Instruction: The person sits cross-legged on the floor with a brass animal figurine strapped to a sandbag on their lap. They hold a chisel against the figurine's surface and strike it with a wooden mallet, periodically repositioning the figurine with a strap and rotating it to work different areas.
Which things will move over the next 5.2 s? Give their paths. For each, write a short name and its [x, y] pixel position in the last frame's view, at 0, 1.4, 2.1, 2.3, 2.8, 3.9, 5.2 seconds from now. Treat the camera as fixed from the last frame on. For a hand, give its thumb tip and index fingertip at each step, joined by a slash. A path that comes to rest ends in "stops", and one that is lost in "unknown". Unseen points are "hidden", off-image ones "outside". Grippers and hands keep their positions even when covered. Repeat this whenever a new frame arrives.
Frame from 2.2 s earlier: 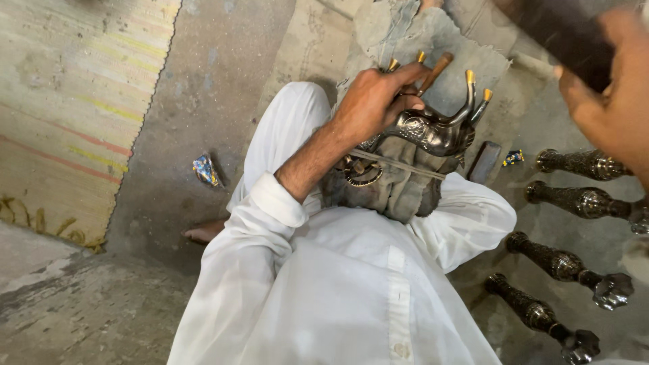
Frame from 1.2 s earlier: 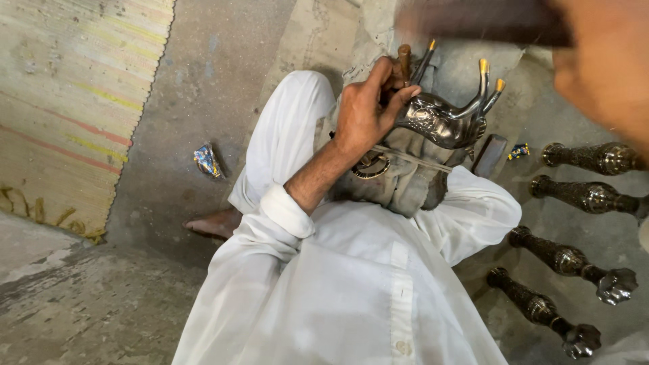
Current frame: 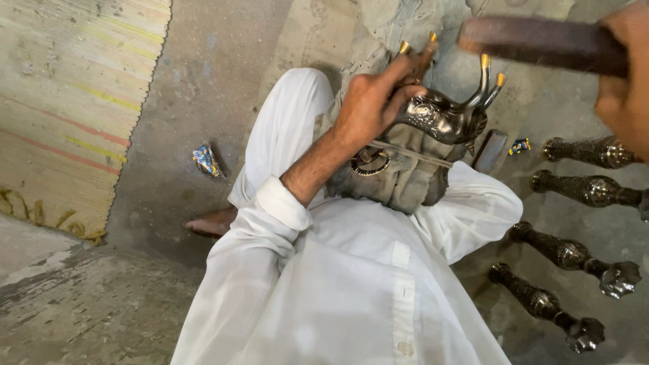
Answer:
small brown chisel: [423, 66] [438, 80] [409, 83] [402, 85] [422, 87] hidden [420, 99]
dark wooden mallet stick: [553, 46] [545, 56] [495, 53] [506, 28] [510, 61] [452, 74] [514, 87]
left hand: [423, 90]/[420, 58] [428, 99]/[432, 72] [412, 101]/[403, 83] [408, 100]/[397, 81] [417, 104]/[414, 87] [396, 109]/[387, 91] [394, 117]/[416, 90]
right hand: [601, 67]/[591, 36] [596, 82]/[584, 49] [577, 62]/[553, 35] [553, 43]/[545, 1] [574, 72]/[551, 36] [532, 75]/[503, 47] [579, 106]/[565, 74]

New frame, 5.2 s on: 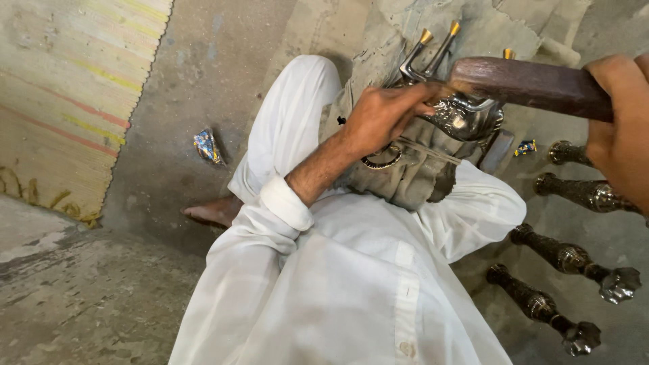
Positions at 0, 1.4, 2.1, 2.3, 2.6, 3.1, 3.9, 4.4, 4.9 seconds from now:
small brown chisel: [441, 93] [408, 95] [392, 93] [401, 94] [399, 90] [406, 90] [417, 91] [402, 90] [352, 47]
dark wooden mallet stick: [540, 86] [486, 73] [479, 83] [496, 56] [504, 65] [508, 83] [551, 93] [511, 79] [556, 101]
left hand: [412, 111]/[438, 84] [417, 107]/[404, 91] [410, 106]/[392, 102] [408, 107]/[396, 91] [407, 101]/[397, 85] [417, 105]/[413, 93] [415, 104]/[419, 78] [410, 106]/[402, 83] [378, 73]/[367, 50]
right hand: [607, 108]/[596, 75] [579, 90]/[558, 60] [565, 92]/[546, 62] [573, 110]/[549, 69] [580, 84]/[557, 57] [594, 94]/[580, 72] [596, 127]/[599, 107] [579, 85]/[569, 58] [552, 132]/[568, 121]

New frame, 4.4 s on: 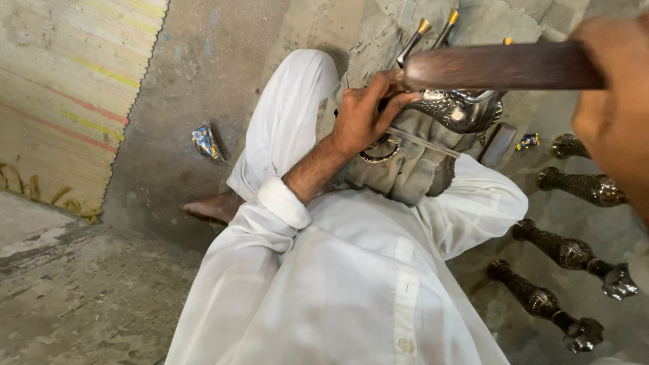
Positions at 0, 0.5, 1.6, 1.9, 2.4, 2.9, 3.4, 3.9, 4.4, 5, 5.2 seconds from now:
dark brass ram figurine: [438, 103] [438, 103] [403, 66] [400, 66] [405, 67] [415, 78] [414, 85] [409, 89] [411, 92] [408, 97] [407, 98]
small brown chisel: [402, 81] [350, 38] [338, 55] [310, 55] [336, 122] [378, 24] outside [335, 36] [348, 40] [377, 8] [349, 8]
dark wooden mallet stick: [512, 67] [558, 90] hidden hidden hidden hidden hidden hidden hidden hidden hidden
beige cord strap: [420, 142] [420, 142] [420, 142] [420, 142] [381, 134] [428, 82] [430, 70] [436, 85] [436, 83] [427, 93] [424, 94]
left hand: [410, 98]/[401, 74] [377, 64]/[365, 41] [353, 82]/[349, 62] [322, 77]/[323, 63] [340, 143]/[345, 126] [370, 47]/[372, 31] [409, 35]/[401, 4] [375, 36]/[366, 49] [349, 21]/[373, 13] [389, 32]/[387, 27] [374, 23]/[359, 20]
right hand: [581, 72]/[571, 44] [554, 122]/[571, 111] [453, 46]/[474, 31] [456, 89]/[469, 90] [397, 144]/[397, 135] [410, 158]/[417, 149] [411, 164]/[417, 156] [403, 166]/[410, 153] [404, 169]/[409, 155] [400, 173]/[405, 159] [401, 179]/[414, 165]

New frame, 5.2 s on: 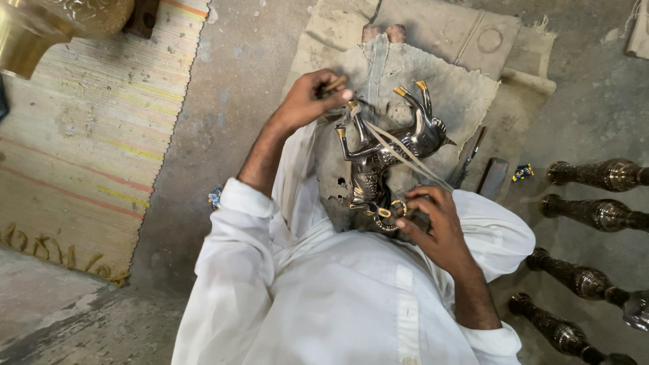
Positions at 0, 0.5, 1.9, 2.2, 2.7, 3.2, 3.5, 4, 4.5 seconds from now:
dark brass ram figurine: [390, 153] [389, 146] [410, 153] [396, 154] stops
small brown chisel: [333, 85] [336, 130] [358, 127] [330, 139] [319, 105] [384, 123] [377, 118] [385, 140] [357, 135]
dark wooden mallet stick: hidden hidden hidden hidden hidden [494, 175] [524, 157] [464, 132] [403, 102]
beige cord strap: [403, 151] [416, 160] stops
grey cloth sandbag: [398, 175] [398, 175] [420, 181] [408, 184] stops
left hand: [355, 95]/[343, 93] [346, 132]/[354, 138] [377, 132]/[380, 138] [350, 143]/[347, 141] [337, 133]/[329, 108] [385, 149]/[380, 133] [383, 147]/[374, 123] [383, 152]/[381, 137] [374, 148]/[357, 146]
right hand: [397, 224]/[407, 210] [397, 225]/[404, 216] [451, 74]/[501, 10] [476, 105]/[497, 79] [434, 176]/[434, 161] [481, 165]/[473, 162] [498, 176]/[499, 164] [496, 149]/[509, 128] [469, 116]/[454, 89]

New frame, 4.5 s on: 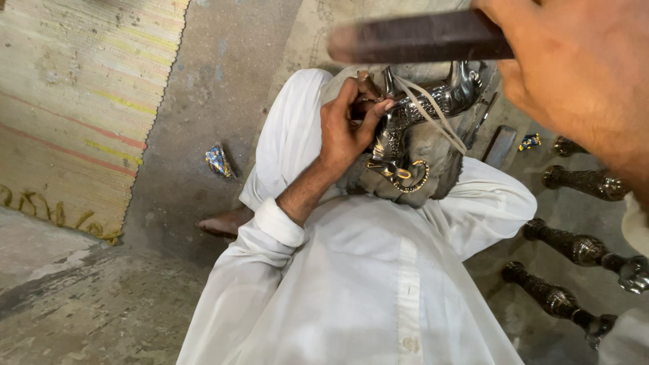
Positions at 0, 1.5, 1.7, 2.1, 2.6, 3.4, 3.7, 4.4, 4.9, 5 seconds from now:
small brown chisel: [369, 87] [411, 91] [391, 79] [398, 95] [413, 104] [388, 100] [383, 89] [367, 89] [398, 86] [399, 89]
dark wooden mallet stick: [431, 38] [510, 81] [511, 91] [491, 91] [533, 89] [488, 98] [489, 58] [433, 38] [481, 47] [483, 60]
left hand: [386, 102]/[368, 100] [404, 110]/[402, 96] [395, 107]/[389, 82] [398, 113]/[399, 93] [402, 117]/[408, 99] [391, 115]/[389, 98] [388, 109]/[384, 90] [382, 108]/[371, 96] [397, 111]/[392, 89] [400, 111]/[390, 93]
right hand: [504, 55]/[493, 19] [551, 102]/[554, 67] [517, 121]/[530, 92] [544, 112]/[543, 79] [552, 122]/[557, 91] [551, 121]/[545, 93] [539, 75]/[531, 51] [519, 51]/[491, 29] [508, 82]/[507, 50] [517, 84]/[520, 50]

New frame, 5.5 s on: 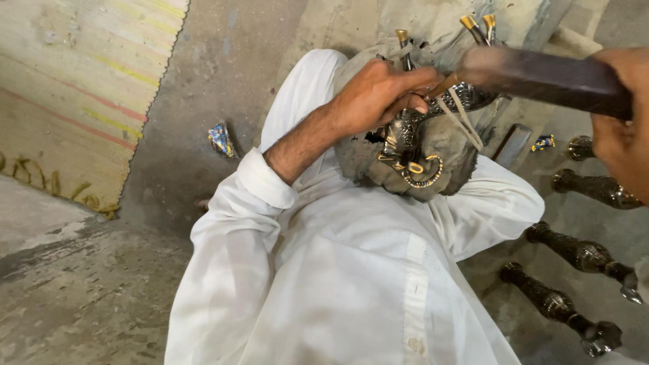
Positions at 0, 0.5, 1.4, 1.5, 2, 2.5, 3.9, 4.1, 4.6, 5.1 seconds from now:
small brown chisel: [441, 87] [444, 105] [413, 84] [412, 86] [394, 79] [403, 82] [439, 104] [436, 107] [419, 96] [410, 98]
dark wooden mallet stick: [551, 80] [571, 112] [525, 115] [527, 100] [477, 13] [490, 51] [575, 106] [554, 117] [522, 132] [513, 104]
left hand: [430, 105]/[430, 87] [415, 114]/[434, 99] [410, 107]/[419, 77] [407, 105]/[416, 80] [404, 103]/[394, 89] [408, 106]/[401, 92] [420, 115]/[427, 98] [419, 116]/[430, 101] [416, 110]/[418, 96] [389, 106]/[410, 92]
right hand: [585, 100]/[584, 70] [572, 138]/[594, 121] [546, 153]/[560, 120] [562, 127]/[573, 102] [558, 77]/[547, 36] [569, 76]/[555, 32] [568, 134]/[584, 113] [565, 150]/[582, 123] [573, 165]/[576, 135] [569, 121]/[576, 99]

